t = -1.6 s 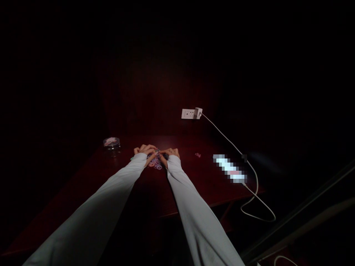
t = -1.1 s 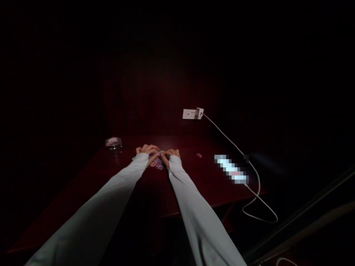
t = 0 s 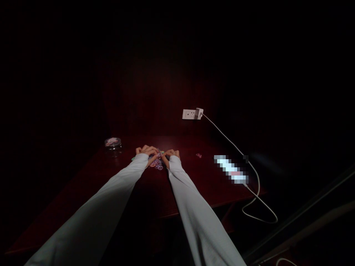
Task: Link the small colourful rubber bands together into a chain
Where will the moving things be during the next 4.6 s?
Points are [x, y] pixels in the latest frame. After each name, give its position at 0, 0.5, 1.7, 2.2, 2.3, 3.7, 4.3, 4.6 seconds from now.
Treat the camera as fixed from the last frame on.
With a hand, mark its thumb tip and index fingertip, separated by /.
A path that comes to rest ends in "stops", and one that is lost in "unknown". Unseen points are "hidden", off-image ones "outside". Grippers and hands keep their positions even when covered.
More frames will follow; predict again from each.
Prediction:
small pink rubber band: [160, 154] [161, 154] [170, 151] [199, 151] [198, 153] hidden hidden hidden
left hand: [157, 154]/[157, 157] [156, 153]/[156, 157] [154, 152]/[154, 156] [153, 152]/[153, 156] [153, 152]/[153, 156] [153, 152]/[153, 156] [149, 149]/[150, 152] [146, 151]/[151, 149]
right hand: [160, 155]/[160, 157] [161, 155]/[160, 157] [171, 150]/[170, 153] [200, 150]/[200, 151] [200, 151]/[200, 152] unknown

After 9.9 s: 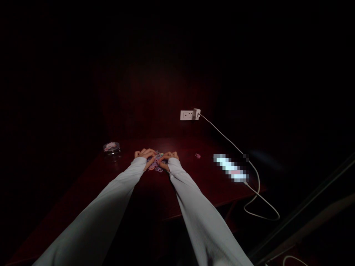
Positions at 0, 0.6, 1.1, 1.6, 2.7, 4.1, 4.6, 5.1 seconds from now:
small pink rubber band: hidden [158, 158] [158, 159] [187, 150] hidden hidden hidden hidden
right hand: [157, 163]/[157, 162] [157, 163]/[157, 162] [157, 162]/[158, 162] [186, 151]/[186, 153] [199, 151]/[199, 153] [156, 165]/[158, 164] stops

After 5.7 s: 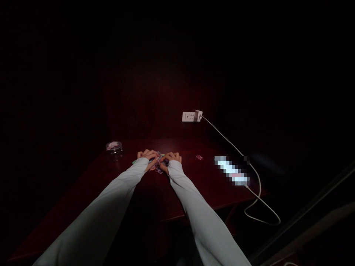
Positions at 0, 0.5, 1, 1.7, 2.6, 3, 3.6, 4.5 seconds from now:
small pink rubber band: hidden hidden hidden hidden [163, 159] [168, 155] [207, 154] hidden
right hand: [158, 162]/[160, 161] [161, 160]/[162, 160] [162, 160]/[163, 160] [163, 160]/[163, 160] [163, 161]/[164, 160] [172, 158]/[172, 157] [207, 153]/[207, 154] [162, 158]/[161, 155]

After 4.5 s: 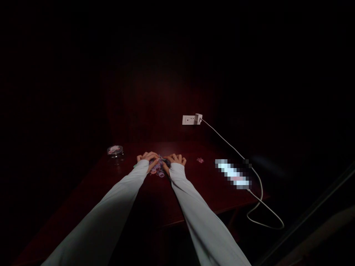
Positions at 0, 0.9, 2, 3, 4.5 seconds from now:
left hand: [157, 158]/[157, 161] [160, 169]/[165, 169] [160, 167]/[164, 167] [159, 166]/[163, 168] [162, 165]/[163, 167]
right hand: [163, 162]/[162, 158] [172, 162]/[168, 168] [162, 173]/[164, 167] [166, 160]/[168, 163] [164, 161]/[165, 163]

